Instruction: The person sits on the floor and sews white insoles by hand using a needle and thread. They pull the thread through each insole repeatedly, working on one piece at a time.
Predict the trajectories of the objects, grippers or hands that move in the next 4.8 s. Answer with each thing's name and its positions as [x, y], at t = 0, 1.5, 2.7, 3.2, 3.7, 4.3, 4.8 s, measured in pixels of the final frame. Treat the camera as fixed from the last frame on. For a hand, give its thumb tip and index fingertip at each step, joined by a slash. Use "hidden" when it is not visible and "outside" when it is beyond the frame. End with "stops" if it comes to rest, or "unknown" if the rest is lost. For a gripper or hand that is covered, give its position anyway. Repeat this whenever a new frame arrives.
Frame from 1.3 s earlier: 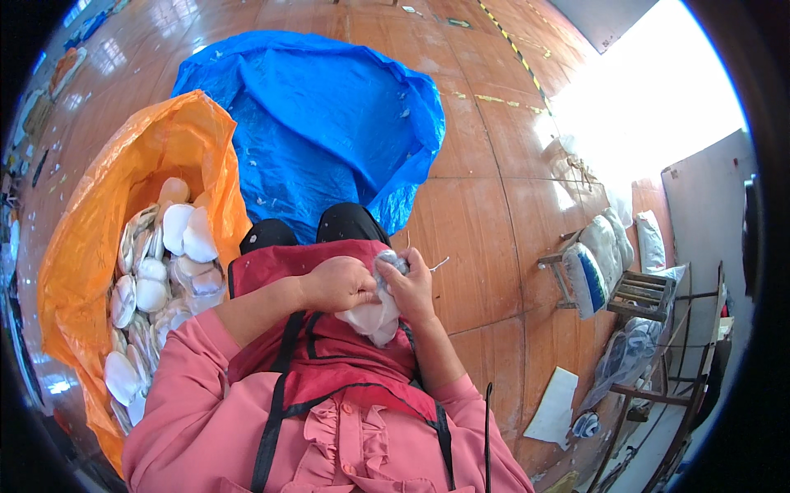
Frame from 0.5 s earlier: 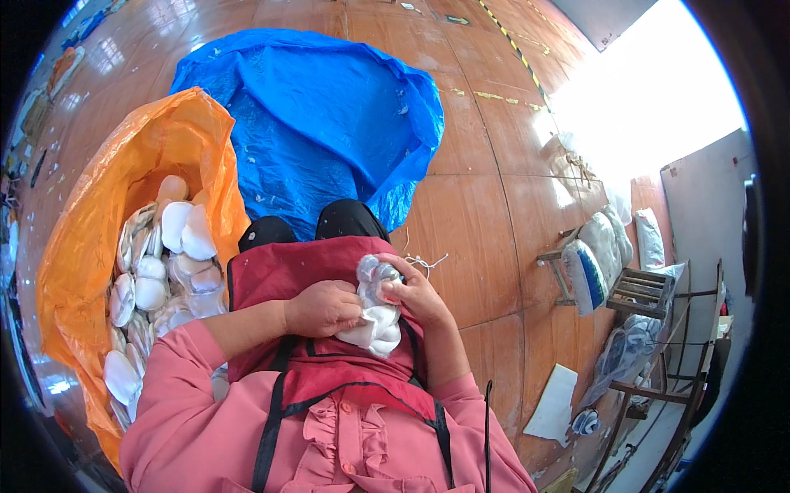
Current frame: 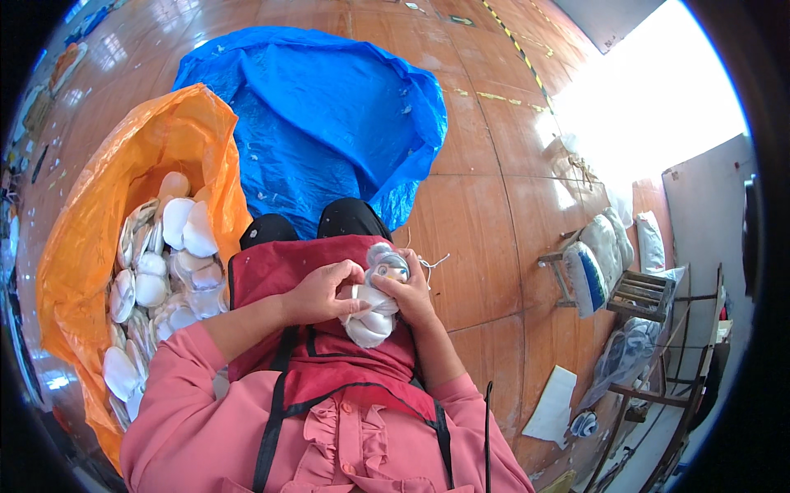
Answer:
white sewn fabric piece: [377, 298] [374, 260] [382, 266] [387, 265] [361, 292] [362, 278] [376, 272]
left hand: [364, 307]/[360, 285] [383, 282]/[382, 269] [384, 251]/[381, 248] [388, 254]/[384, 247] [358, 299]/[356, 275] [356, 278]/[354, 265] [366, 274]/[363, 262]
right hand: [374, 277]/[388, 255] [369, 241]/[368, 232] [388, 259]/[394, 250] [389, 252]/[395, 245] [381, 301]/[379, 291] [368, 284]/[378, 275] [385, 271]/[390, 258]

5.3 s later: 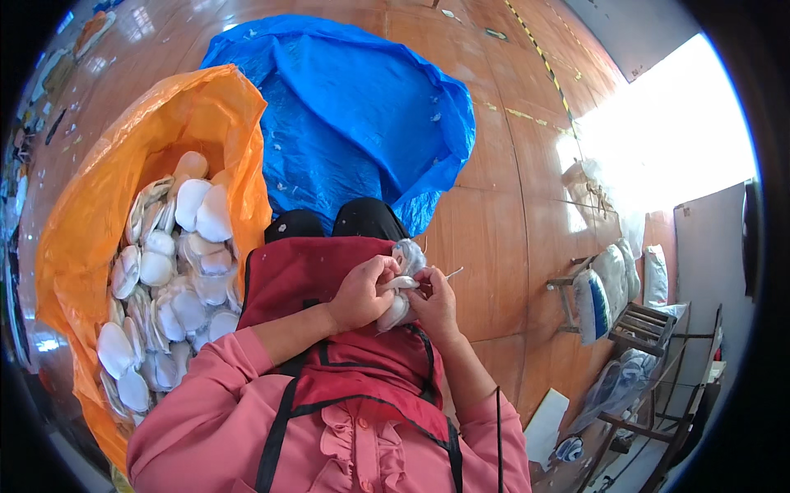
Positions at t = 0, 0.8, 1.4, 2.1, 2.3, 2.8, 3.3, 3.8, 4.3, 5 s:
white sewn fabric piece: [400, 285] [394, 287] [393, 289] [386, 296] [388, 302] [387, 300] [379, 287] [373, 284] [369, 277] [395, 293]
left hand: [390, 290]/[393, 272] [387, 287]/[383, 276] [381, 293]/[384, 282] [387, 302]/[414, 261] [401, 291]/[405, 275] [415, 259]/[396, 261] [399, 244]/[391, 240] [389, 241]/[385, 240] [391, 242]/[386, 239] [391, 274]/[399, 268]
right hand: [403, 290]/[414, 276] [398, 294]/[404, 281] [396, 294]/[401, 282] [397, 292]/[399, 284] [398, 301]/[402, 292] [398, 307]/[404, 297] [393, 303]/[388, 276] [383, 297]/[386, 280] [360, 284]/[384, 266] [405, 294]/[411, 275]

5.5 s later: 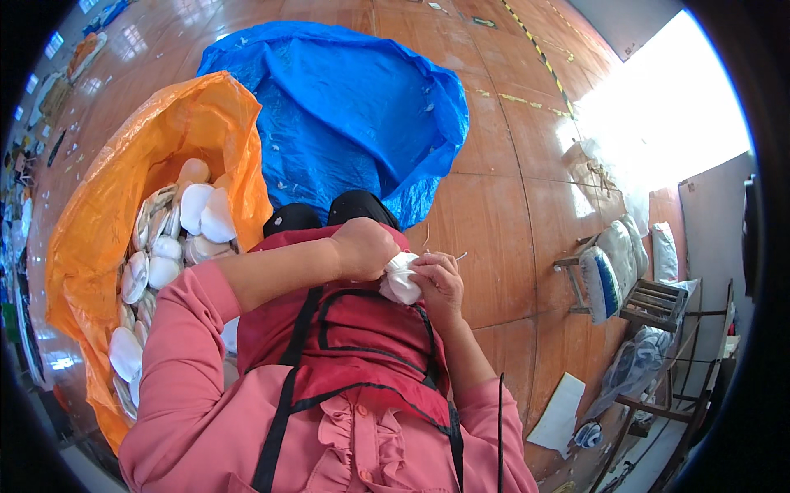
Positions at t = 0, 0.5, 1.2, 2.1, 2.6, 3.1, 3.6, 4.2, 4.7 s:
white sewn fabric piece: [399, 277] [388, 298] [395, 285] [386, 291] [385, 289] [394, 291] [403, 281] [398, 272] [395, 264]
left hand: [382, 266]/[377, 260] [376, 302]/[365, 277] [406, 285]/[390, 281] [383, 284]/[374, 269] [386, 270]/[380, 267] [398, 270]/[379, 267] [410, 256]/[399, 252] [408, 251]/[392, 243] [409, 253]/[394, 243]
right hand: [411, 277]/[414, 271] [407, 292]/[411, 285] [417, 286]/[423, 284] [396, 290]/[401, 273] [383, 296]/[400, 277] [395, 293]/[404, 282] [404, 283]/[415, 273] [405, 278]/[413, 267] [401, 281]/[412, 267]

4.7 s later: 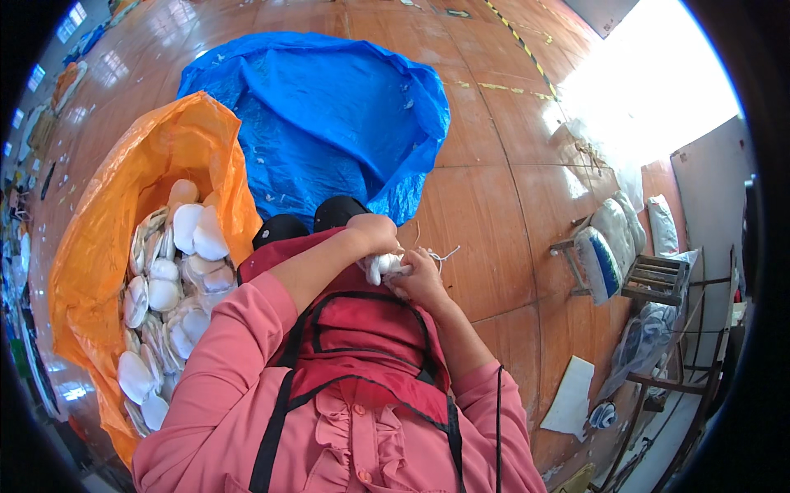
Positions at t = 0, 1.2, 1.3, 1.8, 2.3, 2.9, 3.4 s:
white sewn fabric piece: [385, 265] [395, 276] [393, 275] [378, 258] [381, 247] [373, 239] [375, 246]
left hand: [398, 253]/[383, 245] [391, 252]/[378, 264] [390, 252]/[381, 263] [384, 244]/[380, 248] [379, 240]/[376, 227] [378, 212]/[372, 209] [382, 219]/[376, 214]
right hand: [393, 281]/[403, 267] [411, 268]/[415, 259] [411, 268]/[416, 258] [396, 267]/[410, 259] [398, 260]/[403, 242] [379, 250]/[388, 232] [389, 247]/[392, 246]

